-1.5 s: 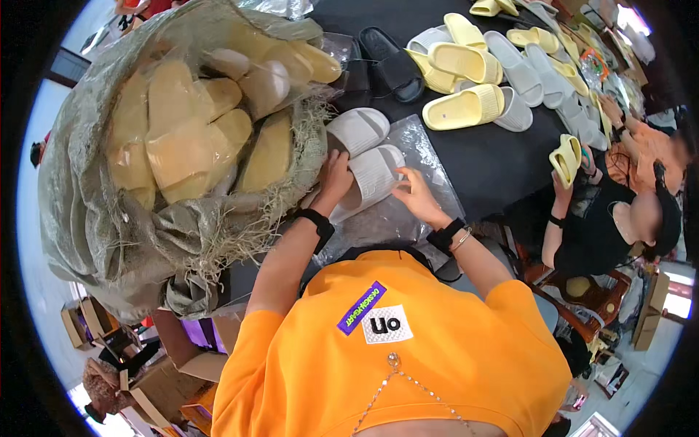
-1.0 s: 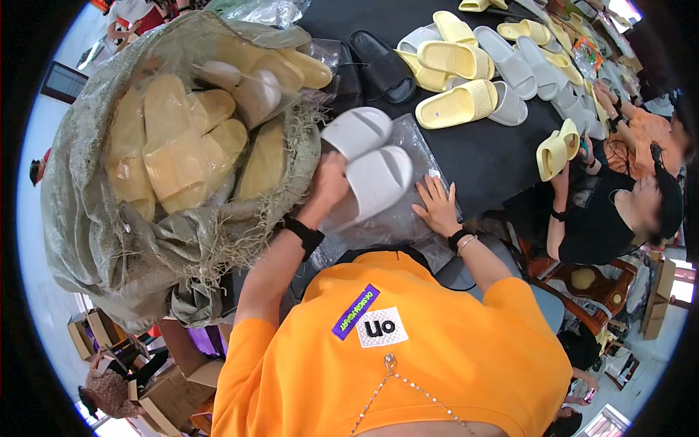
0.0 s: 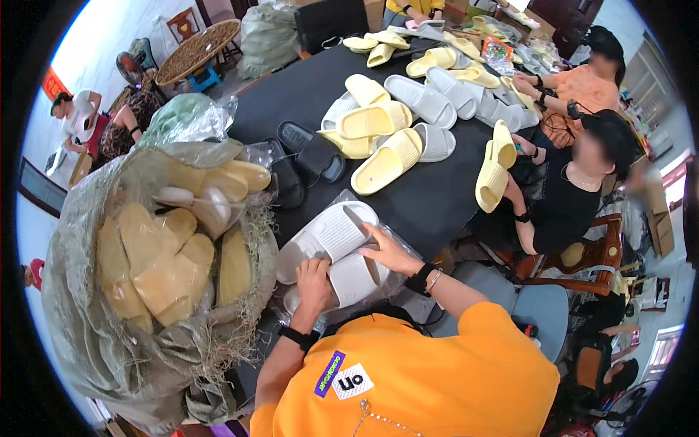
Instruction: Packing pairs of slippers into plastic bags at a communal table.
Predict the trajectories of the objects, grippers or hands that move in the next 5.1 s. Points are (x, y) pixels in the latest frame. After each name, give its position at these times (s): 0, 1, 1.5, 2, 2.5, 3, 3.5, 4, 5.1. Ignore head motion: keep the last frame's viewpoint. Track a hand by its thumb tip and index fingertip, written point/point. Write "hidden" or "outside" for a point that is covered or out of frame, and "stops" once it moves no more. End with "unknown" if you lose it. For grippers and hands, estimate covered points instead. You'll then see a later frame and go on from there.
first pair of light grey slippers: (333, 257) (364, 212) (351, 229) (407, 203) (422, 181) (419, 186) stops
second pair of light grey slippers: (202, 205) (202, 205) (202, 205) (202, 205) (202, 205) (202, 205) (202, 205) (201, 200) (345, 234)
first clear plastic bag: (204, 208) (204, 208) (204, 208) (204, 208) (204, 208) (204, 208) (204, 208) (200, 200) (326, 227)
left hand: (324, 273)/(327, 260) (309, 311)/(297, 293) (309, 308)/(297, 292) (309, 309)/(296, 292) (311, 308)/(298, 292) (316, 307)/(303, 291) (263, 222)/(235, 193) (231, 220)/(224, 217) (267, 264)/(269, 263)
right hand: (363, 250)/(365, 225) (402, 226)/(404, 212) (389, 238)/(389, 223) (444, 219)/(447, 204) (453, 200)/(463, 190) (456, 198)/(481, 191) (383, 258)/(377, 234) (386, 262)/(380, 246) (399, 223)/(383, 220)

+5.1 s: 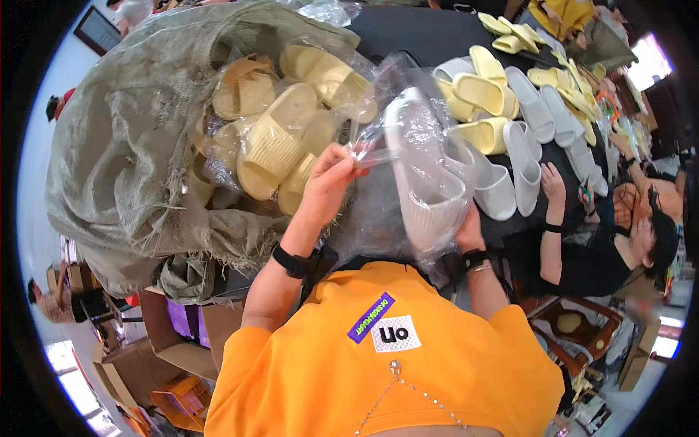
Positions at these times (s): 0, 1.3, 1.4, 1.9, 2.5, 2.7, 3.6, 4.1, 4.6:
second pair of light grey slippers: (429, 175) (394, 202) (393, 204) (397, 201) (398, 211) (385, 212) (290, 284) (400, 211) (385, 178)
first clear plastic bag: (415, 158) (390, 202) (389, 203) (394, 201) (401, 203) (403, 203) (398, 213) (457, 208) (433, 217)
left hand: (349, 161)/(350, 161) (321, 209)/(320, 207) (323, 215)/(323, 215) (363, 221)/(370, 196) (391, 219)/(391, 207) (376, 219)/(377, 210) (278, 291)/(278, 284) (368, 221)/(368, 204) (369, 181)/(365, 177)
right hand: (468, 195)/(453, 184) (453, 191)/(457, 184) (454, 196)/(457, 190) (453, 209)/(449, 208) (451, 212)/(446, 214) (461, 213)/(455, 216) (461, 202)/(459, 203) (448, 213)/(450, 205) (452, 232)/(452, 230)

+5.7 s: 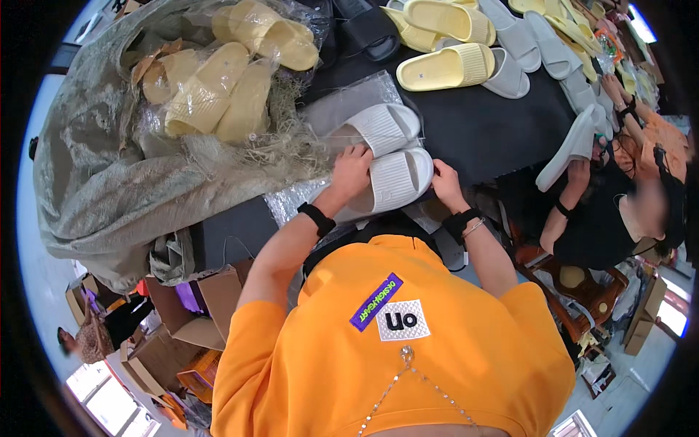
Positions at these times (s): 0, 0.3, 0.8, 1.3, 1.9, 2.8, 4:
second pair of light grey slippers: (377, 161) (328, 180) (289, 228) (311, 183) (386, 144) (375, 150) (502, 94)
first clear plastic bag: (339, 180) (361, 155) (338, 142) stops
left hand: (361, 166)/(367, 154) (312, 194)/(316, 178) (278, 223)/(281, 205) (302, 196)/(315, 173) (366, 137)/(362, 133) (298, 160)/(288, 141) (275, 149)/(267, 136)
right hand: (430, 171)/(427, 167) (428, 171)/(426, 168) (416, 180)/(414, 170) (395, 157)/(383, 143) (427, 155)/(438, 133) (389, 137)/(386, 132) (381, 170)/(374, 151)

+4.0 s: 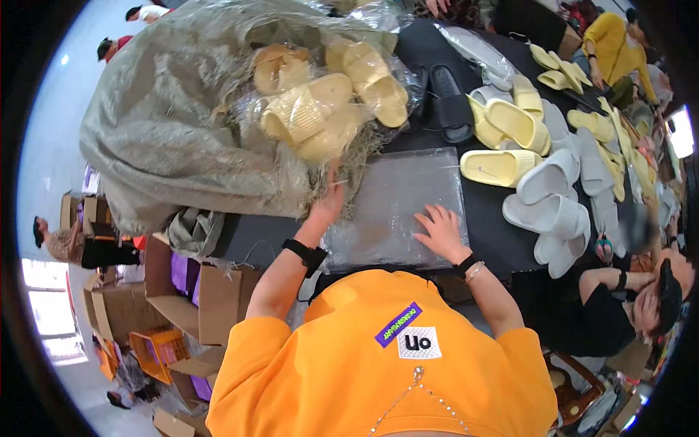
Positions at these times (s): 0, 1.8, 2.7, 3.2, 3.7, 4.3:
first pair of yellow slippers: (313, 118) (333, 159) (434, 207) (431, 202) (427, 207) (412, 215)
second clear plastic bag: (309, 118) (332, 153) (423, 200) (425, 199) (420, 202) (407, 210)
left hand: (338, 184)/(335, 170) (325, 141)/(301, 115) (395, 226)/(399, 219) (392, 159)/(384, 148) (366, 171)/(372, 175) (413, 224)/(419, 203)
right hand: (421, 235)/(421, 217) (420, 239)/(419, 219) (488, 217)/(483, 215) (476, 215)/(481, 209) (480, 205)/(481, 200) (458, 198)/(457, 195)

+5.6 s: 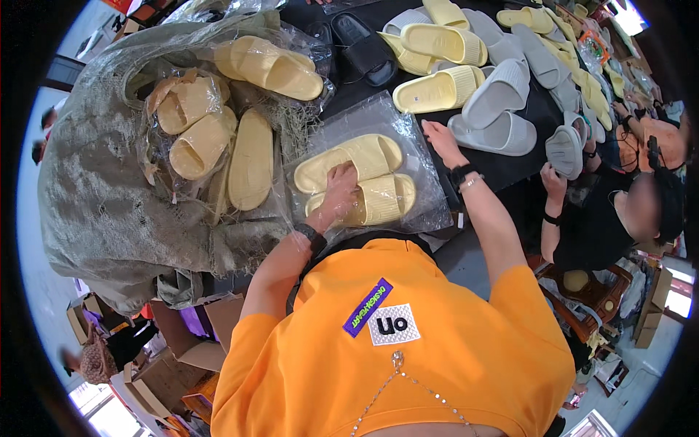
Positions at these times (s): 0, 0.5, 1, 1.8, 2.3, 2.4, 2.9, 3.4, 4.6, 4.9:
first pair of yellow slippers: (355, 182) (337, 178) (330, 195) (162, 200) (367, 162) (346, 155) (366, 173) (340, 172) (416, 110) (489, 44)
left hand: (356, 191)/(361, 167) (338, 186)/(331, 168) (327, 204)/(327, 189) (191, 240)/(196, 230) (368, 160)/(362, 153) (345, 156)/(340, 148) (368, 178)/(366, 166) (338, 178)/(333, 168) (356, 165)/(355, 143) (340, 184)/(340, 168)
right hand: (423, 125)/(423, 126) (422, 135)/(423, 123) (409, 187)/(413, 162) (393, 204)/(393, 170) (386, 228)/(380, 203) (387, 228)/(380, 204) (399, 213)/(404, 182) (409, 188)/(415, 164) (463, 123)/(467, 117) (507, 83)/(519, 79)

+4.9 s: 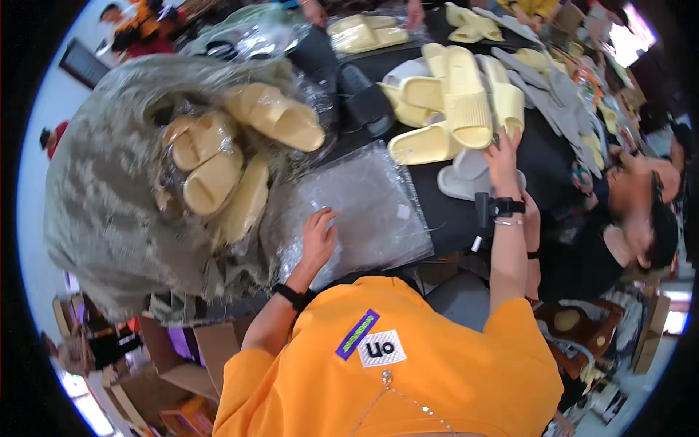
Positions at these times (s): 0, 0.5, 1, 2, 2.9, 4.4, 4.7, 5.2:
first pair of yellow slippers: (481, 96) (523, 139) stops
second pair of yellow slippers: (276, 116) (276, 116) (276, 116) (280, 115) (293, 172) (273, 197) (271, 196) (279, 202)
third clear plastic bag: (283, 116) (283, 116) (283, 116) (288, 115) (255, 137) (341, 144) (401, 140) (411, 155)
left hand: (335, 228)/(335, 213) (310, 250)/(298, 231) (312, 263)/(298, 242) (244, 91)/(227, 100) (183, 126)/(191, 117) (341, 210)/(326, 190) (320, 188)/(314, 167) (289, 189)/(300, 172)
right hand: (496, 135)/(508, 129) (421, 219)/(425, 204) (404, 234)/(405, 211) (386, 270)/(380, 244) (366, 222)/(369, 199) (430, 194)/(427, 183) (468, 205)/(468, 195) (446, 220)/(458, 205)

